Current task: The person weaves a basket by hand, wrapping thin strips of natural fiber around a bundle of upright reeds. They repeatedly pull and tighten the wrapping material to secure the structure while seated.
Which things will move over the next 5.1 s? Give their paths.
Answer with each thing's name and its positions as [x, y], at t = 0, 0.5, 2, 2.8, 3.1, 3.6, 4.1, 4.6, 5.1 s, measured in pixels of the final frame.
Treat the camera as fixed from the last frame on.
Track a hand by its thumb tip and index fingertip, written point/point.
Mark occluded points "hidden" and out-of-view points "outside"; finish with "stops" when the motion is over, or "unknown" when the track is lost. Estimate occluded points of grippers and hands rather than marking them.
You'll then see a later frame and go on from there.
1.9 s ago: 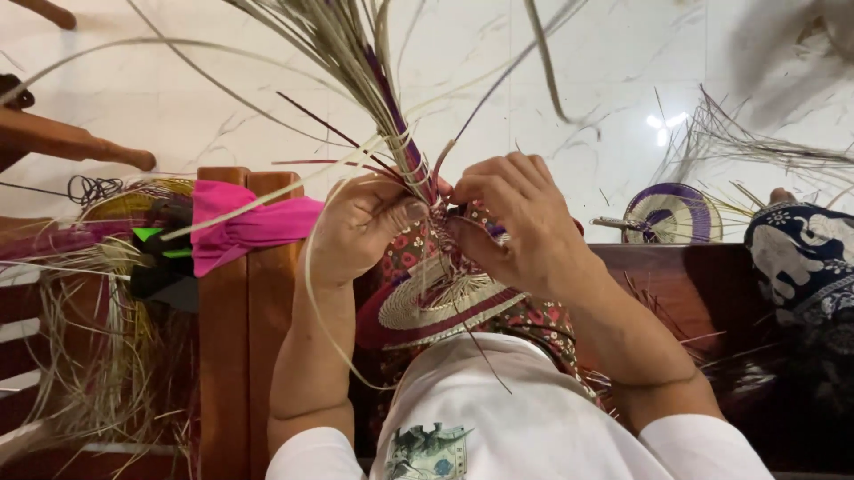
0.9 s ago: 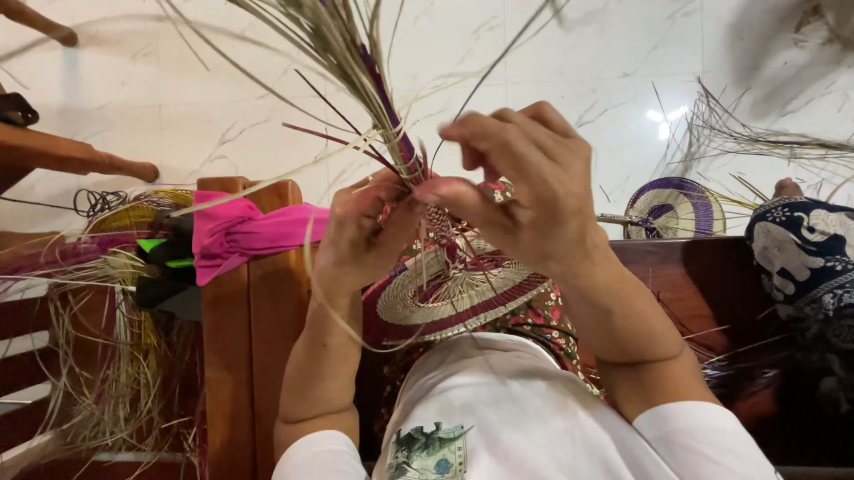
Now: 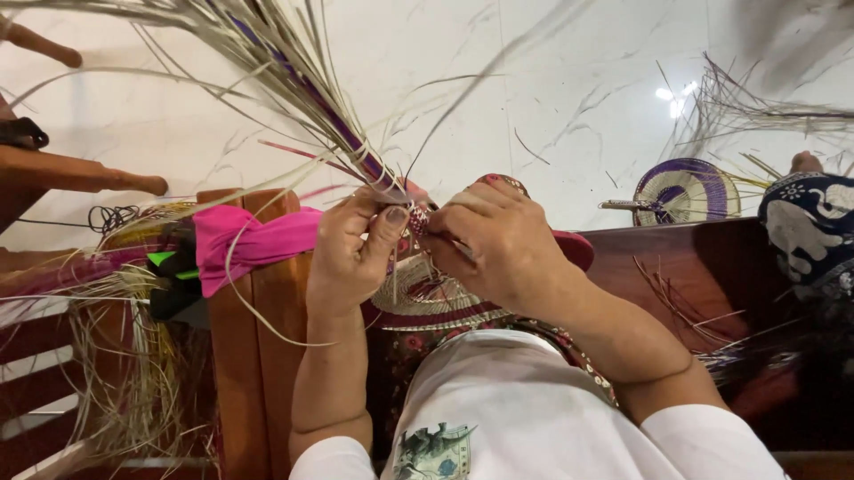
red and cream woven fan with reed bundle handle: [404, 203] [399, 194] [393, 203] [386, 206] [387, 209] [390, 213] [366, 186] [384, 188] [382, 179]
left hand: [407, 202]/[416, 203] [411, 219]/[427, 210] [403, 221]/[408, 176] [387, 214]/[406, 200] [392, 220]/[405, 205] [392, 216]/[403, 203] [357, 183]/[370, 171] [387, 197]/[399, 160] [392, 192]/[387, 178]
right hand: [427, 239]/[431, 233] [456, 248]/[410, 222] [402, 172]/[398, 167] [406, 290]/[401, 284] [455, 262]/[417, 260] [416, 258]/[413, 255] [415, 176]/[413, 142] [391, 142]/[404, 146] [377, 199]/[359, 176]

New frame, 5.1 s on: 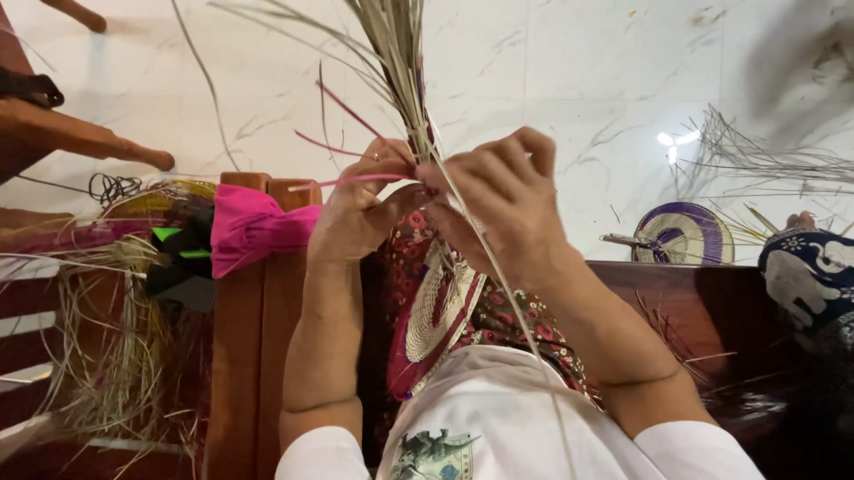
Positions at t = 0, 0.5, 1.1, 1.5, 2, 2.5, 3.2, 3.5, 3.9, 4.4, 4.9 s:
red and cream woven fan with reed bundle handle: [427, 180] [449, 188] [478, 181] [479, 184] [478, 183] [468, 186] [462, 185] [444, 189] [445, 184] [433, 182] [447, 161]
left hand: [428, 195]/[427, 180] [436, 187]/[450, 186] [469, 177]/[484, 164] [469, 175]/[474, 171] [470, 174]/[475, 174] [469, 182]/[455, 204] [455, 200]/[450, 196] [434, 186]/[430, 192] [431, 204]/[437, 204] [438, 192]/[436, 193] [457, 196]/[457, 202]
right hand: [425, 199]/[413, 174] [481, 188]/[470, 185] [480, 178]/[481, 177] [494, 199]/[495, 198] [479, 200]/[476, 188] [484, 206]/[482, 184] [470, 199]/[453, 193] [464, 207]/[466, 183] [456, 216]/[458, 161] [443, 218]/[431, 219] [447, 159]/[425, 159]

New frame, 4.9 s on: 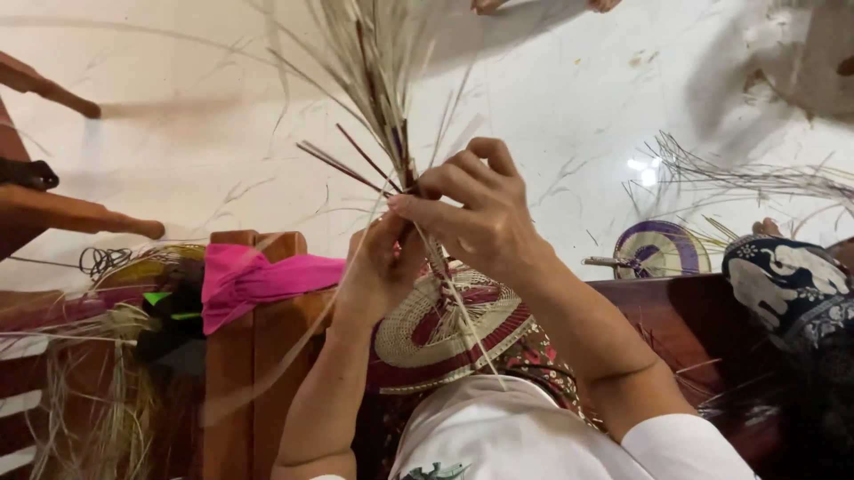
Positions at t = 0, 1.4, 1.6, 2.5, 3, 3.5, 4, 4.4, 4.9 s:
red and cream woven fan with reed bundle handle: [414, 204] [414, 201] [414, 207] [421, 223] [428, 214] [429, 215] [434, 215] [438, 221] [445, 213]
left hand: [428, 234]/[429, 239] [425, 213]/[429, 231] [418, 203]/[425, 193] [424, 222]/[433, 210] [427, 210]/[431, 216] [431, 208]/[436, 218] [436, 198]/[438, 215] [439, 200]/[445, 212] [454, 213]/[452, 221]
right hand: [411, 202]/[391, 204] [489, 272]/[518, 187] [477, 315]/[455, 279] [424, 187]/[429, 196] [459, 181]/[458, 156] [420, 200]/[420, 198] [441, 233]/[446, 216] [457, 239]/[449, 239] [458, 208]/[443, 199]

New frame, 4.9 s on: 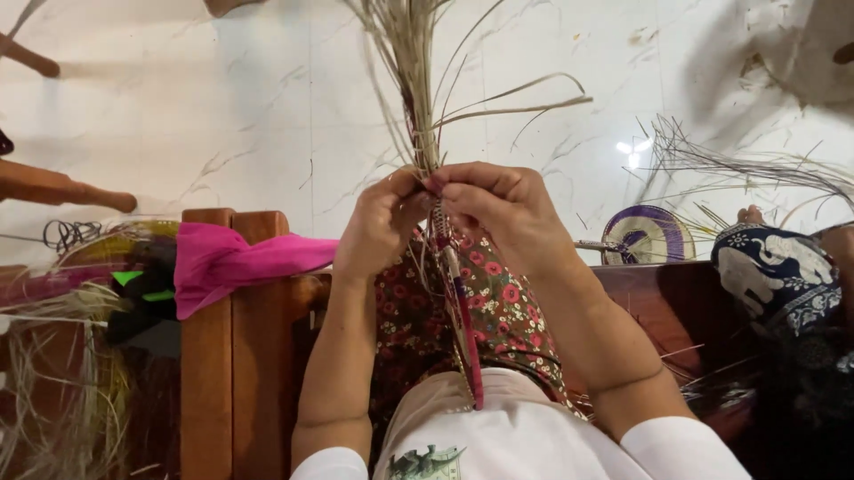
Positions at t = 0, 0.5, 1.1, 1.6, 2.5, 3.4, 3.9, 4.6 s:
red and cream woven fan with reed bundle handle: [434, 197] [429, 199] [420, 206] [414, 204] [411, 201] [408, 194] [406, 200] [415, 196]
left hand: [443, 197]/[441, 205] [428, 193]/[417, 213] [427, 191]/[426, 215] [414, 189]/[413, 205] [430, 204]/[415, 199] [464, 203]/[434, 212] [424, 225]/[423, 192] [416, 198]/[416, 195]
right hand: [449, 193]/[431, 183] [436, 184]/[425, 177] [440, 208]/[433, 202] [410, 234]/[405, 234] [426, 185]/[412, 180] [455, 178]/[441, 178] [461, 188]/[446, 183] [467, 180]/[443, 177]

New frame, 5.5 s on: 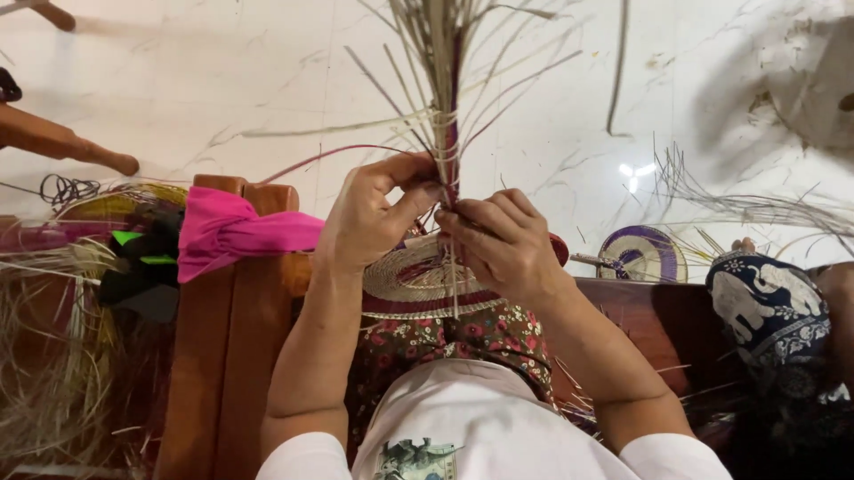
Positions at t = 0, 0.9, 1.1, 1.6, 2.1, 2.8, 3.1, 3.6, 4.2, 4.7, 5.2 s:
red and cream woven fan with reed bundle handle: [450, 193] [458, 194] [461, 196] [468, 197] [448, 210] [438, 210] [433, 208] [440, 201] [442, 201] [451, 203] [452, 192]
left hand: [453, 189]/[454, 178] [440, 194]/[460, 189] [458, 191]/[473, 183] [466, 211]/[465, 185] [450, 204]/[448, 196] [427, 207]/[439, 191] [433, 216]/[443, 188] [433, 205]/[428, 206] [436, 209]/[437, 203] [437, 200]/[446, 203] [451, 197]/[446, 207]
right hand: [452, 227]/[440, 227] [473, 197]/[454, 171] [506, 179]/[529, 156] [484, 192]/[473, 156] [484, 230]/[465, 226] [464, 208]/[462, 203] [435, 178]/[435, 172] [458, 189]/[445, 170] [426, 200]/[465, 184] [478, 176]/[473, 179] [449, 185]/[464, 171]

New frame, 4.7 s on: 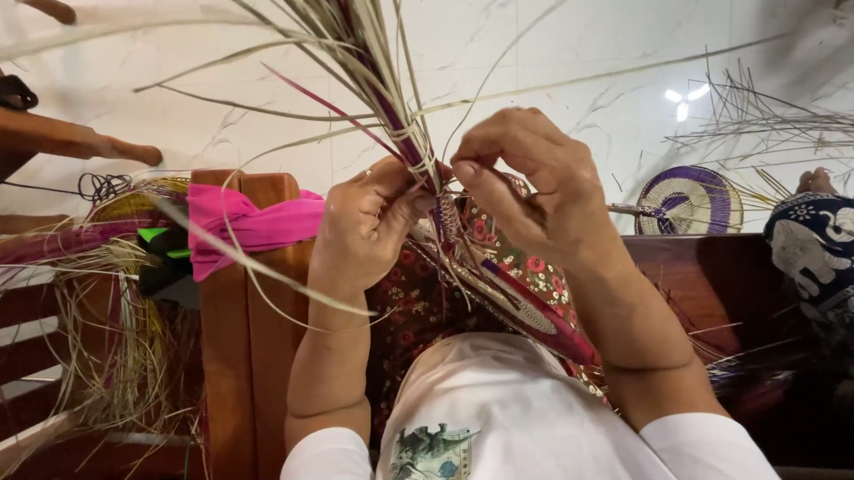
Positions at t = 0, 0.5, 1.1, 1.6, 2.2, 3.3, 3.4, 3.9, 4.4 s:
red and cream woven fan with reed bundle handle: [438, 193] [437, 180] [440, 192] [443, 196] [456, 193] [435, 191] [432, 191] [420, 196] [424, 195]
left hand: [424, 189]/[436, 189] [439, 183]/[435, 195] [429, 181]/[445, 187] [435, 187]/[444, 188] [445, 177]/[453, 201] [429, 191]/[419, 195] [426, 189]/[404, 219] [417, 195]/[416, 206] [421, 198]/[412, 214]
right hand: [461, 162]/[457, 165] [430, 175]/[444, 157] [469, 237]/[466, 240] [491, 228]/[497, 212] [476, 201]/[481, 194] [493, 205]/[504, 158] [490, 202]/[509, 176] [438, 228]/[476, 188] [456, 213]/[442, 208]

